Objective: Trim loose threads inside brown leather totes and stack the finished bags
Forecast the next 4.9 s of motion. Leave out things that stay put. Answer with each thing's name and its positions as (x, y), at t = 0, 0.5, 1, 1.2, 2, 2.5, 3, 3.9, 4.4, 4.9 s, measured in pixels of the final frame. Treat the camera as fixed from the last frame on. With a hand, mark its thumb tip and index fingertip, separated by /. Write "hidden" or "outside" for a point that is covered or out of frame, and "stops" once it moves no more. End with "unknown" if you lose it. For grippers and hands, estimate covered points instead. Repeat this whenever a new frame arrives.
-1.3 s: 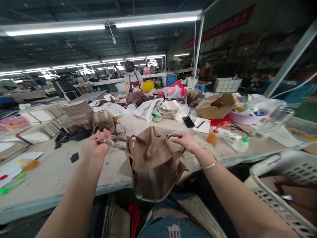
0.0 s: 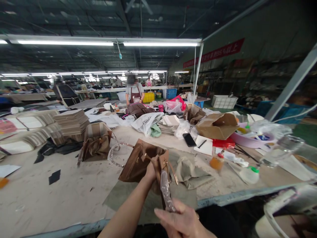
brown leather tote bag: (148, 169) (139, 183) (141, 182) (144, 183) (146, 178) (142, 183) (144, 184) (144, 182) (142, 185) (145, 182)
left hand: (164, 165)/(165, 160) (112, 180)/(96, 163) (125, 194)/(118, 172) (131, 196)/(127, 172) (127, 195)/(129, 187) (119, 198)/(121, 193) (121, 197)/(121, 194) (123, 196)/(125, 190) (118, 183)/(120, 180) (121, 180)/(123, 177)

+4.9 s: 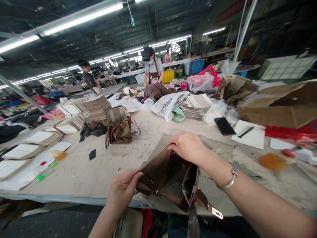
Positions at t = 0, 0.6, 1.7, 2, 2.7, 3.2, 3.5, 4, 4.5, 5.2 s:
brown leather tote bag: (169, 180) (173, 180) (171, 179) (170, 180) (170, 177) (171, 175) (166, 173) (169, 176) (168, 175) (168, 173)
left hand: (141, 174)/(144, 170) (164, 161)/(167, 146) (163, 162)/(159, 153) (164, 151)/(159, 156) (172, 155)/(166, 152) (174, 142)/(172, 147) (174, 142)/(170, 146) (175, 148)/(169, 150) (173, 147)/(172, 148) (173, 146)/(169, 148)
right hand: (170, 146)/(172, 148) (173, 145)/(173, 147) (172, 147)/(173, 147) (172, 151)/(171, 143) (182, 140)/(182, 142) (186, 149)/(191, 127) (186, 182)/(199, 150) (179, 144)/(183, 142) (179, 144)/(179, 147) (181, 146)/(182, 149)

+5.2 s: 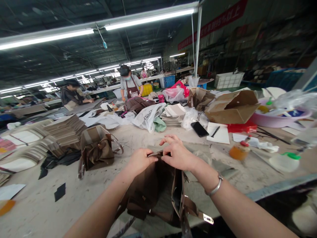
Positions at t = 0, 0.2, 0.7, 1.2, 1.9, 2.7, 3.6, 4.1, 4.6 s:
brown leather tote bag: (156, 190) (155, 190) (156, 190) (157, 190) (158, 190) (158, 188) (160, 188) (161, 187) (171, 209)
left hand: (157, 159)/(154, 162) (158, 160)/(155, 161) (156, 156)/(153, 163) (156, 156)/(153, 160) (155, 152)/(153, 158) (155, 161)/(153, 147) (151, 162)/(151, 150) (152, 156)/(148, 165) (142, 198)/(127, 203)
right hand: (164, 157)/(166, 161) (165, 154)/(165, 158) (165, 151)/(165, 154) (165, 149)/(164, 152) (161, 150)/(166, 150) (174, 180)/(177, 151) (178, 177)/(181, 151) (180, 218)/(197, 170) (202, 188)/(188, 166)

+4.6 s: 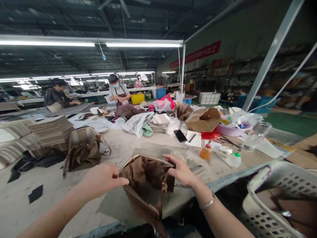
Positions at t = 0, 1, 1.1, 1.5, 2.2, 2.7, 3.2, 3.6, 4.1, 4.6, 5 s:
left hand: (127, 178)/(115, 182) (153, 164)/(149, 164) (153, 162)/(149, 163) (154, 159)/(150, 161) (153, 157)/(150, 159) (154, 157)/(151, 159) (154, 157)/(151, 159) (147, 160)/(145, 160) (150, 157)/(148, 159) (149, 158)/(147, 159) (138, 167)/(143, 158)
right hand: (171, 171)/(163, 157) (164, 169)/(160, 162) (164, 167)/(160, 161) (165, 163)/(160, 160) (159, 162)/(158, 164) (160, 160)/(158, 164) (157, 162)/(159, 162) (159, 160)/(164, 168) (159, 163)/(165, 171) (152, 163)/(158, 163) (156, 159)/(162, 164)

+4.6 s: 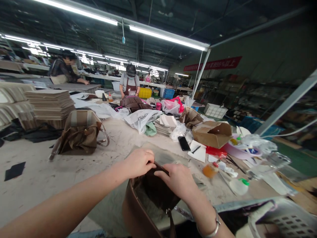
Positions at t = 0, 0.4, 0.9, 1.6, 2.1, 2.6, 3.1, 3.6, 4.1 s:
left hand: (155, 166)/(152, 166) (141, 174)/(149, 164) (152, 170)/(153, 163) (154, 159)/(150, 162) (154, 158)/(151, 160) (154, 164)/(152, 155) (143, 169)/(153, 155) (156, 164)/(152, 166) (156, 161)/(151, 164)
right hand: (158, 173)/(163, 173) (163, 169)/(168, 175) (166, 176)/(170, 183) (167, 174)/(173, 183) (162, 177)/(168, 179) (159, 162)/(164, 170) (161, 167)/(164, 175) (163, 167)/(165, 175) (158, 168)/(161, 168)

